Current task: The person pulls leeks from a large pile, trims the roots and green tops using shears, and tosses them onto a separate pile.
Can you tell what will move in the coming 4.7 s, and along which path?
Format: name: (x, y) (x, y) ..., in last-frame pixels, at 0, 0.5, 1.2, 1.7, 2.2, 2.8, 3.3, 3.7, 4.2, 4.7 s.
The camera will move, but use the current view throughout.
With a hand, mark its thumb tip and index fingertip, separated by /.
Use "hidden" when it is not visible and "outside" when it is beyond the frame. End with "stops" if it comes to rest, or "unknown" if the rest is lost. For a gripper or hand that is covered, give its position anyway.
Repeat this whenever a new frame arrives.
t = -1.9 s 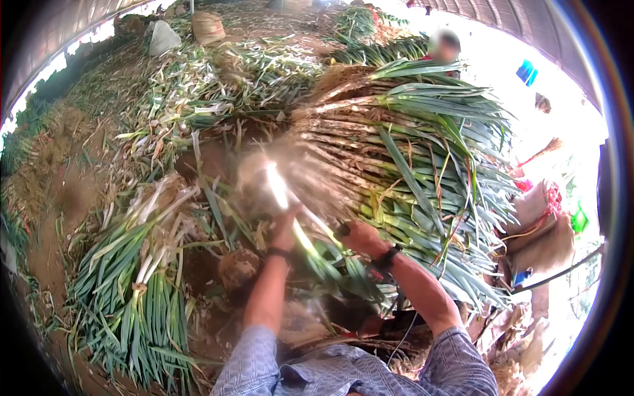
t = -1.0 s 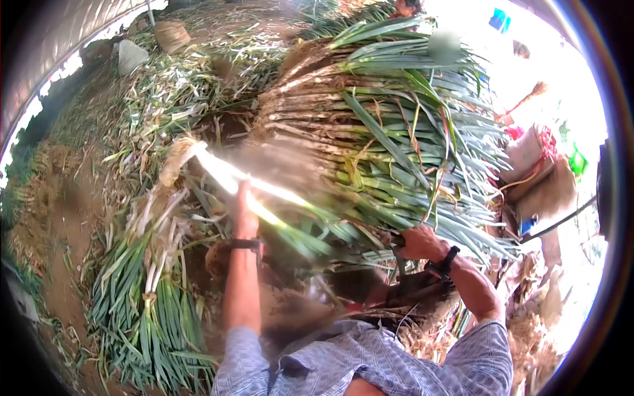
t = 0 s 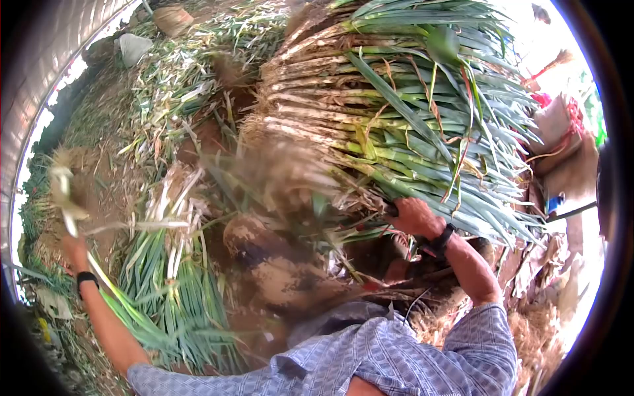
metal trimming tool with dark handle: (376, 202) (364, 197) (370, 200) (377, 204) (353, 198) (342, 194) (370, 216) (373, 226) (363, 216) (366, 213)
thick bunch of leeks: hidden hidden (318, 168) (328, 174) (332, 187) (338, 203) (303, 202) (299, 198) (298, 203) (320, 211)
left hand: (83, 232)/(77, 234) (281, 165)/(283, 173) (312, 161)/(313, 164) (310, 166)/(311, 162) (326, 184)/(328, 183) (324, 193)/(327, 191) (270, 177)/(274, 175) (265, 171)/(272, 168) (280, 174)/(284, 177) (315, 187)/(317, 186)
right hand: (387, 217)/(398, 210) (371, 211)/(374, 203) (376, 220)/(382, 209) (386, 224)/(394, 214) (363, 212)/(369, 200) (346, 207)/(357, 199) (380, 224)/(383, 213) (387, 238)/(386, 224) (375, 232)/(381, 222) (369, 224)/(379, 219)

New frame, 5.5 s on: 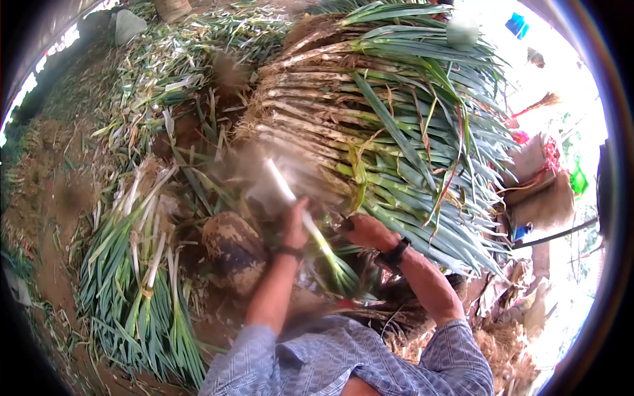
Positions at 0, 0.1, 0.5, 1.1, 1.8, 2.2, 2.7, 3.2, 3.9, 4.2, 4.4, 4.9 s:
metal trimming tool with dark handle: (339, 221) (340, 222) (397, 245) (401, 256) (350, 239) (342, 239) (321, 225) (294, 201) (369, 249) (369, 247) (361, 243) (347, 238)
thick bunch of leeks: (309, 223) (310, 222) (316, 220) (313, 219) (280, 202) (278, 203) (274, 204) (274, 202) (278, 201) (279, 195) (277, 196) (272, 193)
left hand: (306, 199)/(306, 198) (307, 198)/(307, 198) (315, 192)/(315, 192) (304, 194)/(301, 194) (259, 173)/(261, 172) (257, 175)/(261, 176) (244, 182)/(252, 179) (258, 182)/(257, 180) (269, 176)/(266, 181) (268, 174)/(263, 172) (261, 176)/(260, 170) (248, 171)/(255, 168)
right hand: (341, 231)/(350, 227) (344, 233)/(352, 227) (398, 260)/(408, 259) (404, 268)/(412, 265) (361, 256)/(369, 249) (352, 253)/(360, 248) (328, 236)/(334, 229) (292, 211)/(304, 204) (375, 264)/(387, 260) (374, 263)/(384, 258) (369, 258)/(378, 254) (356, 252)/(366, 245)

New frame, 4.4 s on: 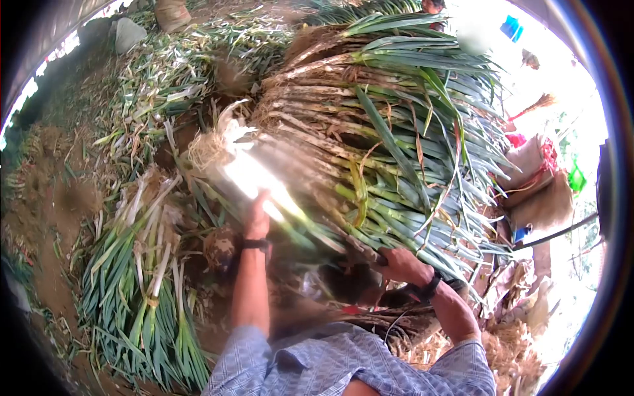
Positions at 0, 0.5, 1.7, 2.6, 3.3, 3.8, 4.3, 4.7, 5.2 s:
metal trimming tool with dark handle: (366, 251) (352, 247) (328, 205) (379, 261) (361, 242) (349, 233) (325, 213) (334, 215) (345, 223)
left hand: (268, 189)/(266, 183) (255, 184)/(261, 181) (280, 189)/(283, 186) (280, 187)/(282, 185) (278, 187)/(282, 187) (279, 187)/(282, 184) (282, 187)/(283, 183) (281, 189)/(285, 187) (265, 191)/(268, 188)
right hand: (373, 266)/(382, 261) (361, 260)/(370, 254) (328, 216)/(335, 210) (385, 271)/(393, 259) (365, 253)/(373, 243) (353, 244)/(361, 235) (328, 222)/(334, 214) (335, 227)/(340, 217) (349, 233)/(355, 228)

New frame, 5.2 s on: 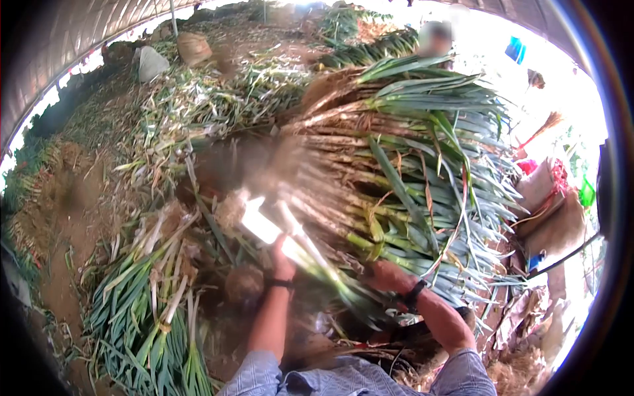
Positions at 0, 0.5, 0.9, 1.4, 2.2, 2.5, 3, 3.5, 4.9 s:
metal trimming tool with dark handle: (357, 267) (331, 242) (339, 260) (341, 270) (336, 266) (333, 269) (323, 269) (308, 268) (356, 284)
left hand: (282, 235)/(285, 233) (287, 247)/(289, 242) (283, 252)/(285, 247) (280, 247)/(285, 243) (282, 246)/(285, 241) (283, 245)/(286, 240) (285, 247)/(287, 247) (289, 249)/(289, 250) (277, 245)/(291, 244)
right hand: (359, 277)/(366, 272) (332, 252)/(338, 244) (346, 269)/(347, 261) (349, 278)/(353, 267) (338, 276)/(342, 266) (334, 274)/(339, 266) (326, 276)/(331, 269) (315, 272)/(317, 266) (367, 297)/(366, 287)

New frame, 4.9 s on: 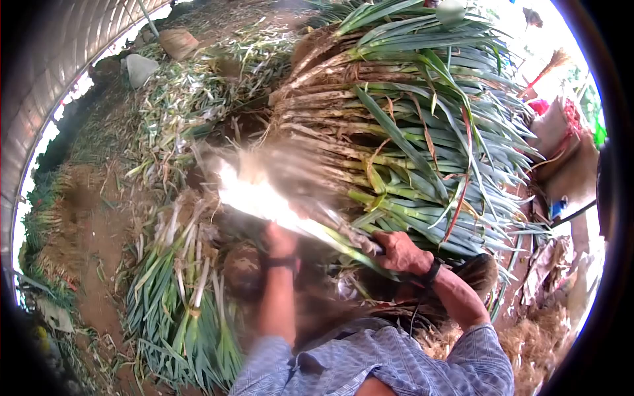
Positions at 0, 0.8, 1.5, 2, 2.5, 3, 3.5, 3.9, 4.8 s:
metal trimming tool with dark handle: (360, 241) (346, 233) (352, 255) (355, 252) (356, 246) (350, 256) (389, 251) (430, 260) (408, 251)
thick bunch of leeks: (302, 224) (299, 220) (297, 222) (279, 213) (138, 220) (121, 276) (170, 289) stops
leeks with long white stalks: hidden hidden hidden hidden hidden hidden hidden (347, 218) (360, 235)
left hand: (273, 210)/(289, 207) (283, 204)/(286, 200) (275, 202)/(280, 200) (252, 186)/(256, 185) (96, 162)/(85, 157) (107, 233)/(93, 213) (323, 215)/(328, 216) (362, 224)/(365, 223) (342, 223)/(353, 223)
right hand: (373, 254)/(371, 243) (356, 250)/(360, 243) (362, 265)/(369, 255) (365, 266)/(368, 254) (371, 268)/(371, 252) (369, 272)/(367, 259) (396, 261)/(406, 259) (433, 270)/(442, 267) (414, 258)/(422, 251)

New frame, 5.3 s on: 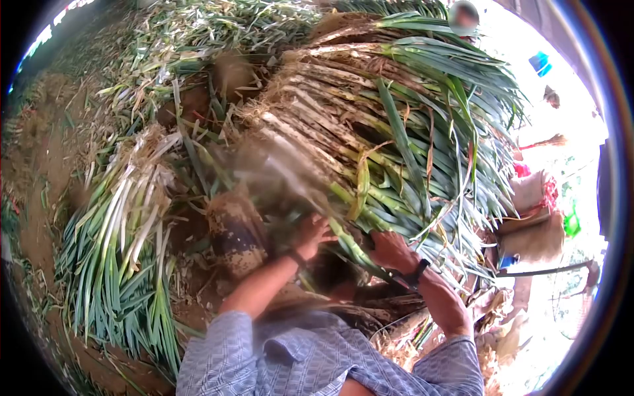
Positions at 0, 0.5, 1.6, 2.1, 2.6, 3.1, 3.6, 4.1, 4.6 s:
metal trimming tool with dark handle: (362, 238) (340, 220) (380, 258) (378, 248) (372, 249) (387, 241) (406, 249) (382, 232) (383, 232)
leeks with long white stalks: (334, 228) (332, 229) (314, 208) (315, 208) (316, 208) (321, 215) (327, 218) (316, 214) (317, 213)
left hand: (328, 218)/(328, 218) (330, 217)/(331, 218) (309, 194)/(308, 194) (316, 197)/(311, 199) (314, 195)/(313, 192) (323, 193)/(323, 191) (328, 193)/(329, 192) (314, 195)/(313, 190) (314, 191)/(311, 187)
right hand: (368, 244)/(374, 243) (340, 230)/(348, 225) (385, 274)/(392, 269) (385, 263)/(390, 257) (377, 262)/(384, 256) (390, 255)/(399, 249) (408, 262)/(417, 259) (387, 246)/(391, 239) (388, 242)/(394, 236)

